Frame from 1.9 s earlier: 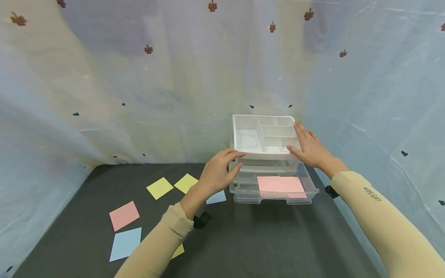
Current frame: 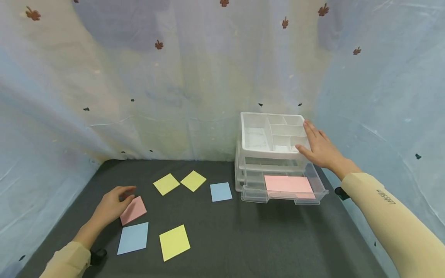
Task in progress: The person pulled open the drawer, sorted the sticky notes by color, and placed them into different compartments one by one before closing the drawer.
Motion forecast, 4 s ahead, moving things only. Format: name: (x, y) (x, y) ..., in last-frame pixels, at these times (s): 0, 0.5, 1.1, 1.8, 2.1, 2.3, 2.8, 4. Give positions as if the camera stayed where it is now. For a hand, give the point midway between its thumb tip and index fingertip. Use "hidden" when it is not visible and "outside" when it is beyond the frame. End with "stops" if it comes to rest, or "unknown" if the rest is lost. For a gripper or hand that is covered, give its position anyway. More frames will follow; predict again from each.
left hand: (130, 193) (125, 204) (127, 210) (126, 209) (125, 209) (124, 208) (122, 208) (129, 196)

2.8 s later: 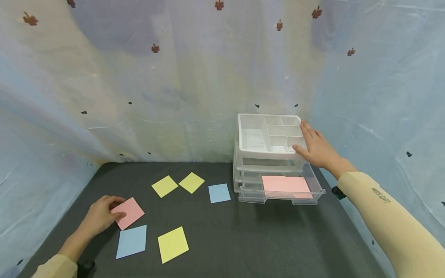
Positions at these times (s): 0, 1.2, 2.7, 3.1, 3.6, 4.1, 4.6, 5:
pink sticky note: (129, 213) (135, 206) (181, 173) (198, 164) (223, 158) (247, 157) (262, 168) (262, 180)
left hand: (120, 210) (127, 198) (171, 165) (188, 155) (212, 148) (238, 146) (258, 158) (261, 170)

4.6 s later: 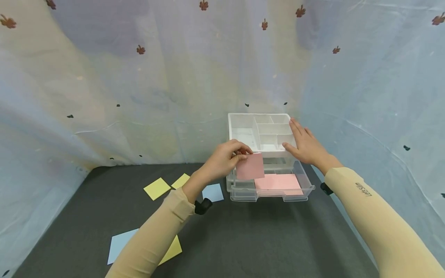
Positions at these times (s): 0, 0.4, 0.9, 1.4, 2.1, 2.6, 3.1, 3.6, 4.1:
pink sticky note: (250, 167) (251, 179) (249, 182) (247, 183) (247, 185) (248, 186) (248, 186) (248, 186) hidden
left hand: (247, 157) (251, 169) (249, 174) (246, 173) (245, 178) (249, 172) (253, 169) (258, 170) (268, 185)

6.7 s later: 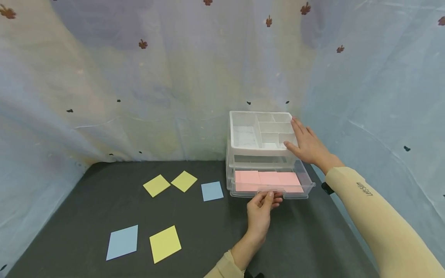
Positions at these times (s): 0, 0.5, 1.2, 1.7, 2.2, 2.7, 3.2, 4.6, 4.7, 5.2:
clear plastic drawer with pink notes: (271, 181) (270, 180) (266, 173) (263, 167) (262, 163) stops
left hand: (274, 193) (274, 189) (271, 180) (269, 171) (268, 166) (266, 162) (268, 163) (256, 175) stops

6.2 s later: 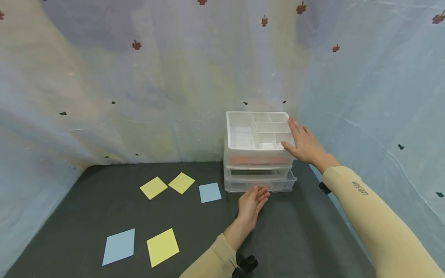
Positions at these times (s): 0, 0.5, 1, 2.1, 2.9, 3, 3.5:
empty clear plastic drawer: (260, 181) (263, 188) (264, 193) stops
left hand: (259, 188) (261, 195) (263, 202) (257, 210) (223, 208) (217, 208) (184, 214)

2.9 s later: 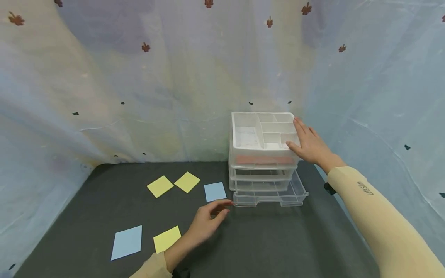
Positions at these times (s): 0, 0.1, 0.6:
left hand: (228, 207) (222, 207) (190, 212)

